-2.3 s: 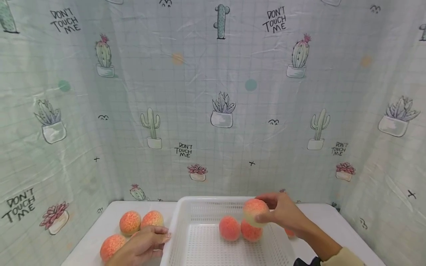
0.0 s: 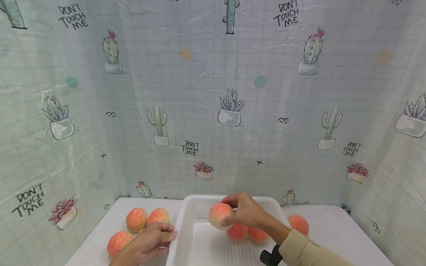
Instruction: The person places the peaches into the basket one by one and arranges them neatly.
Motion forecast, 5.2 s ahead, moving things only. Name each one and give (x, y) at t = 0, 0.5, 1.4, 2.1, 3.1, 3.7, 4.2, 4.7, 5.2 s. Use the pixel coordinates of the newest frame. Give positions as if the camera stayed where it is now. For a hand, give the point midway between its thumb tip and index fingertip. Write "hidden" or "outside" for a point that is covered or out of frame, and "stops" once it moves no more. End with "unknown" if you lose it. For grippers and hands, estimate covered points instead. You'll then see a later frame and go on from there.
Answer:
pink and yellow peach: (221, 216) (217, 216) (215, 216) (216, 215) (214, 219) (213, 221) stops
right hand: (219, 216) (215, 217) (213, 217) (214, 216) (212, 221) (211, 223) (210, 226) (210, 228) (221, 213)

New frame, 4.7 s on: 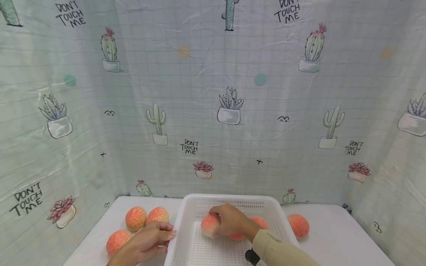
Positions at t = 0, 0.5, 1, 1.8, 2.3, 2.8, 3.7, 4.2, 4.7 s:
pink peach: (298, 226) (298, 226) (298, 226) (298, 226) (298, 226) (299, 226) (307, 222) (309, 218) (303, 213)
right hand: (209, 227) (220, 213) (251, 200) (290, 205) (298, 220) (296, 225) (303, 221) (306, 216) (301, 212)

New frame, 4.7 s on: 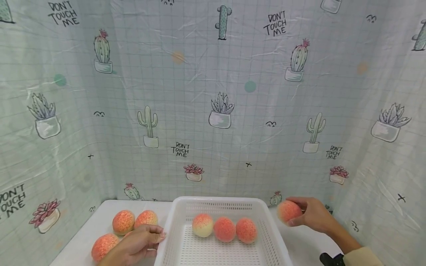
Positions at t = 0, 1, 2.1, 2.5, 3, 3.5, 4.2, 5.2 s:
pink peach: (289, 212) (264, 211) (235, 221) (226, 225) (214, 228) (200, 233) (190, 236) (186, 238)
right hand: (287, 212) (261, 212) (233, 223) (223, 227) (211, 231) (197, 237) (187, 240) (182, 241)

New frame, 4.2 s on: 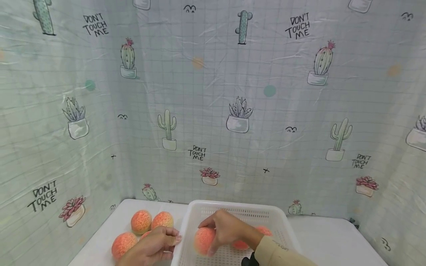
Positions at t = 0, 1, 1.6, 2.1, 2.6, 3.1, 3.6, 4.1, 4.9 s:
right hand: (202, 245) (197, 245) (198, 249) (200, 250) (202, 249) (207, 245) (233, 225) (272, 219) (296, 236)

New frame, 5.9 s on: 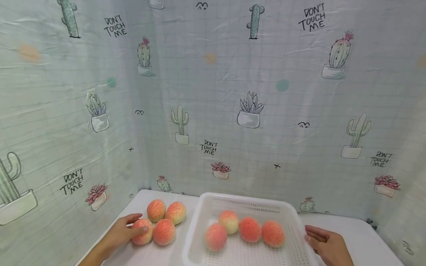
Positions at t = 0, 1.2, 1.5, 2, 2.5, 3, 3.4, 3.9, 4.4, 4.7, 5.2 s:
pink and yellow peach: (141, 232) (142, 222) (152, 220) (169, 222) (190, 227) (217, 229) (228, 229) (235, 231) (237, 238) (236, 241) (234, 244)
left hand: (144, 222) (144, 216) (153, 214) (171, 216) (193, 223) (220, 226) (232, 227) (240, 231) (240, 240) (235, 245) (237, 238)

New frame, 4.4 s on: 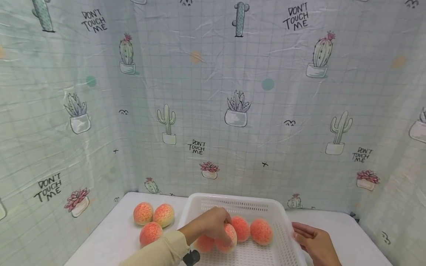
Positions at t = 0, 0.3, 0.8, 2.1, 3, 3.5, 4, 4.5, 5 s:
speckled orange and yellow peach: (143, 214) (143, 214) (143, 214) (144, 213) (158, 197) (175, 194) (199, 200) (233, 214) (252, 233)
left hand: (229, 240) (224, 246) (226, 239) (148, 207) (159, 193) (177, 191) (201, 196) (234, 212) (253, 233)

